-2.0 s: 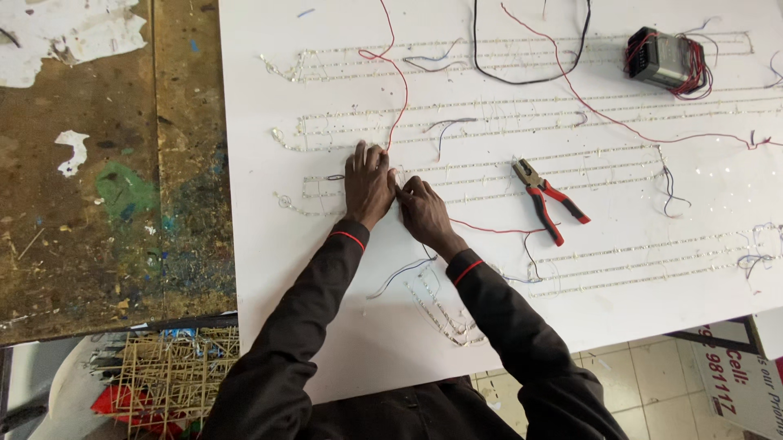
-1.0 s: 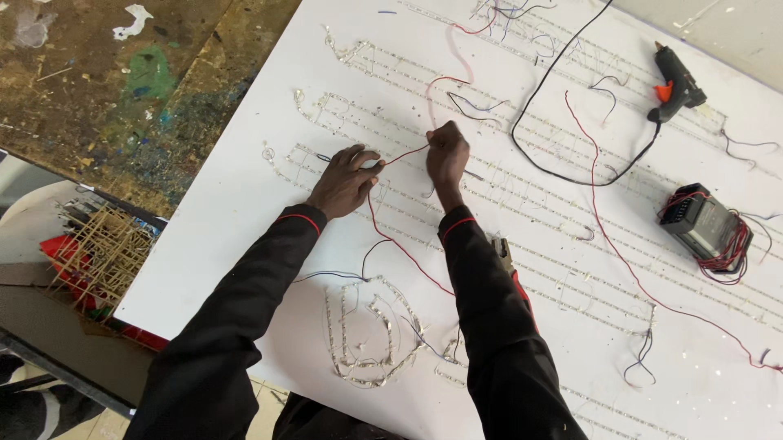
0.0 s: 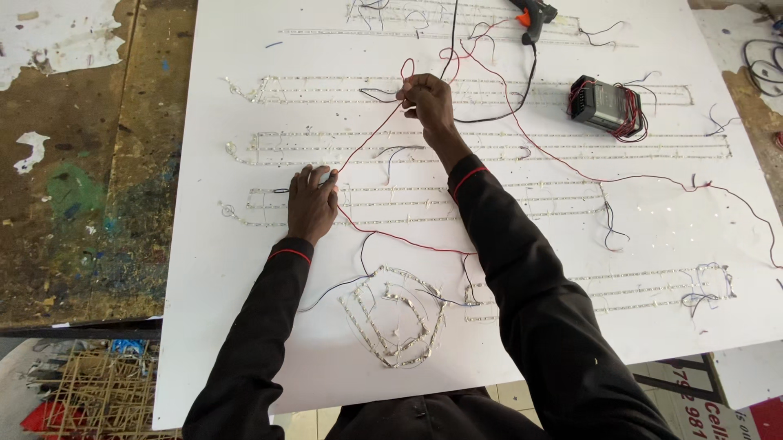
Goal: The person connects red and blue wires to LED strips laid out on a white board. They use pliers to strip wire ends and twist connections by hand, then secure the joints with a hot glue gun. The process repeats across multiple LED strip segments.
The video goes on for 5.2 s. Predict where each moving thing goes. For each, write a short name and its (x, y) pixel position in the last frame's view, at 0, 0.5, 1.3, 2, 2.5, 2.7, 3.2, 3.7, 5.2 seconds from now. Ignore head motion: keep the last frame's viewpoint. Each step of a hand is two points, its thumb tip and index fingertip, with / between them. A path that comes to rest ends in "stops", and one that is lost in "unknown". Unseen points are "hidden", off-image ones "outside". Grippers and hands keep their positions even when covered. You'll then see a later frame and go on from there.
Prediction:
red-and-black-handled pliers: (481, 217) (481, 217) (481, 217) (481, 217) (481, 217) (481, 217) (481, 217) (482, 223) (395, 165)
long red wire with a loop: (377, 132) (385, 141) (384, 136) (377, 141) (380, 142) (382, 147) (389, 151) (385, 153) (388, 145)
left hand: (337, 188)/(340, 170) (342, 186)/(344, 170) (342, 187)/(341, 169) (352, 180)/(347, 166) (370, 166)/(363, 151) (373, 169)/(368, 157) (372, 160)/(366, 161) (373, 160)/(368, 161) (370, 160)/(377, 153)
right hand: (403, 91)/(401, 85) (414, 108)/(410, 97) (451, 164)/(454, 126) (471, 203)/(462, 167) (447, 188)/(483, 149) (445, 213)/(470, 173) (484, 119)/(504, 83) (466, 238)/(483, 208) (397, 186)/(390, 158)

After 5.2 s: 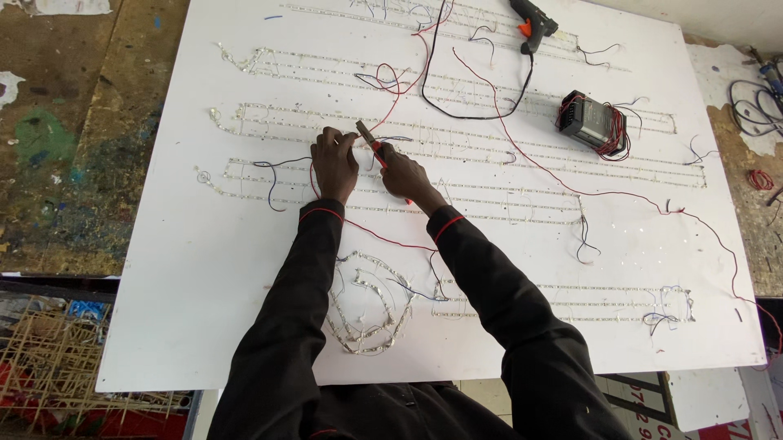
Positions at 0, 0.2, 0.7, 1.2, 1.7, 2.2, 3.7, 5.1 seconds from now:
red-and-black-handled pliers: (378, 152) (371, 150) (376, 161) (374, 162) (374, 165) (373, 164) (354, 157) (432, 209)
long red wire with a loop: (373, 130) (372, 134) (359, 147) (369, 143) (370, 145) (369, 145) (355, 144) (360, 124)
left hand: (354, 142)/(361, 136) (353, 145)/(359, 139) (338, 146)/(339, 140) (331, 147)/(337, 139) (332, 150)/(339, 143) (330, 149)/(337, 143) (316, 152)/(319, 142) (357, 131)/(361, 127)
right hand: (379, 174)/(375, 145) (369, 172)/(369, 143) (368, 182)/(368, 159) (365, 184)/(364, 164) (362, 185)/(364, 161) (362, 186)/(366, 163) (351, 180)/(345, 165) (429, 224)/(420, 197)

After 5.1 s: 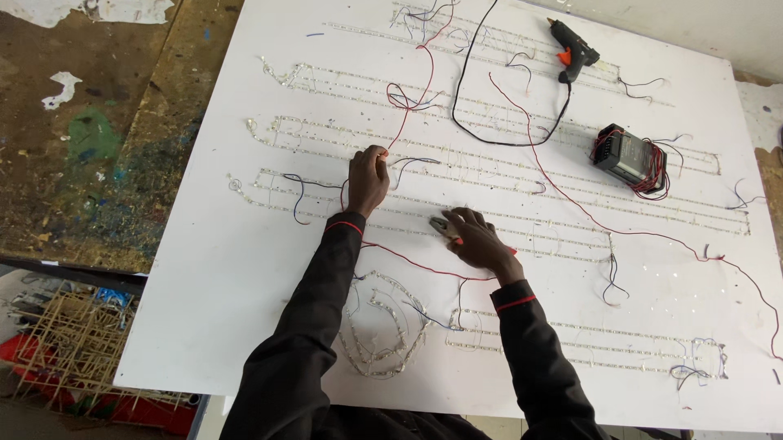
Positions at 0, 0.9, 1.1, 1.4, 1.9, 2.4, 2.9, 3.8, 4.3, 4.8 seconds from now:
long red wire with a loop: (390, 147) (396, 144) (408, 140) (416, 131) (396, 151) (399, 161) stops
left hand: (386, 154)/(391, 149) (399, 164)/(396, 151) (408, 166)/(401, 156) (409, 163)/(400, 154) (412, 156)/(400, 162) (409, 166)/(393, 144) (407, 166)/(409, 155) (404, 163)/(404, 161) (398, 177)/(404, 174) (403, 164)/(402, 159)
right hand: (451, 250)/(443, 221) (393, 161)/(387, 151) (399, 162)/(389, 158) (395, 160)/(390, 164) (391, 157)/(386, 161) (392, 159)/(389, 159) (396, 156)/(391, 157) (398, 168)/(395, 171) (398, 158)/(399, 164) (395, 160)/(398, 163)

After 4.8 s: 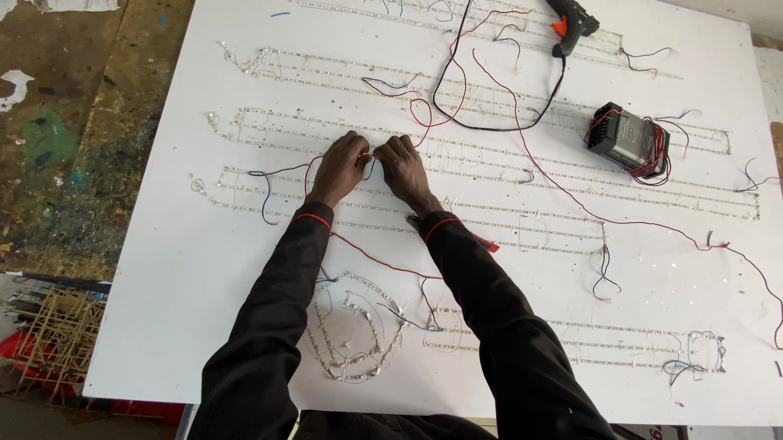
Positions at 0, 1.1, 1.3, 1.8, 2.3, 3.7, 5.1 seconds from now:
left hand: (376, 155)/(374, 150) (370, 149)/(370, 149) (371, 157)/(375, 153) (376, 160)/(376, 154) (363, 130)/(362, 136) (371, 146)/(373, 147) (370, 157)/(372, 157)

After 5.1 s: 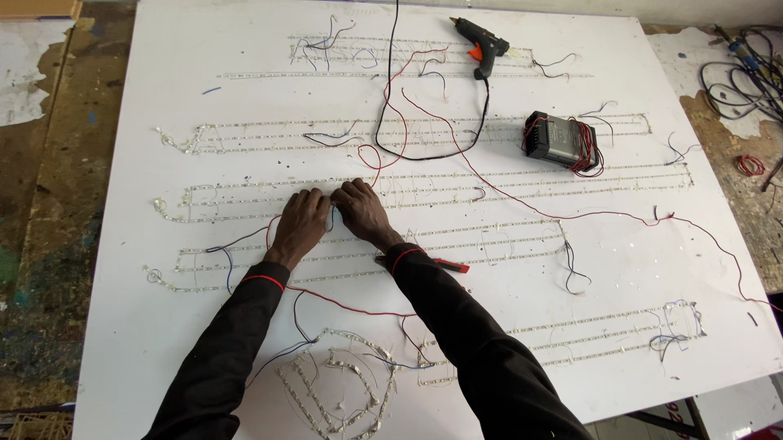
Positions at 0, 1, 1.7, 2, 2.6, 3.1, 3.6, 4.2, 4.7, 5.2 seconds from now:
left hand: (327, 209)/(330, 209) (327, 202)/(331, 201) (327, 206)/(332, 206) (327, 207)/(335, 204) (330, 208)/(329, 207) (329, 208)/(329, 208) (327, 196)/(328, 190) (332, 203)/(330, 207) (327, 205)/(332, 204) (328, 193)/(330, 197)

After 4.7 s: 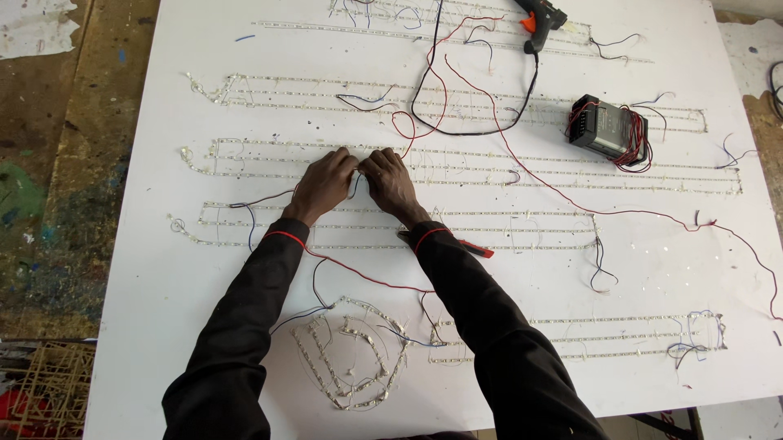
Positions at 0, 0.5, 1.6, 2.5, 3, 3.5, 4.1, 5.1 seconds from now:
long red wire with a loop: (358, 166) (358, 166) (357, 166) (365, 160) (362, 156) (364, 157) (370, 159) (369, 133)
short blue and black LED lead wires: (356, 182) (356, 182) (355, 181) (357, 175) (361, 167) (364, 165) stops
left hand: (355, 171)/(359, 170) (356, 159)/(358, 162) (358, 171)/(359, 171) (360, 165)/(361, 170) (354, 161)/(357, 153) (353, 167)/(353, 159) (354, 167)/(356, 168) (342, 181)/(353, 169)
right hand: (351, 168)/(354, 169) (350, 169)/(354, 169) (350, 166)/(351, 168) (358, 158)/(367, 131) (374, 147)/(382, 131) (380, 151)/(383, 128) (384, 132)/(378, 125) (379, 58)/(366, 55)

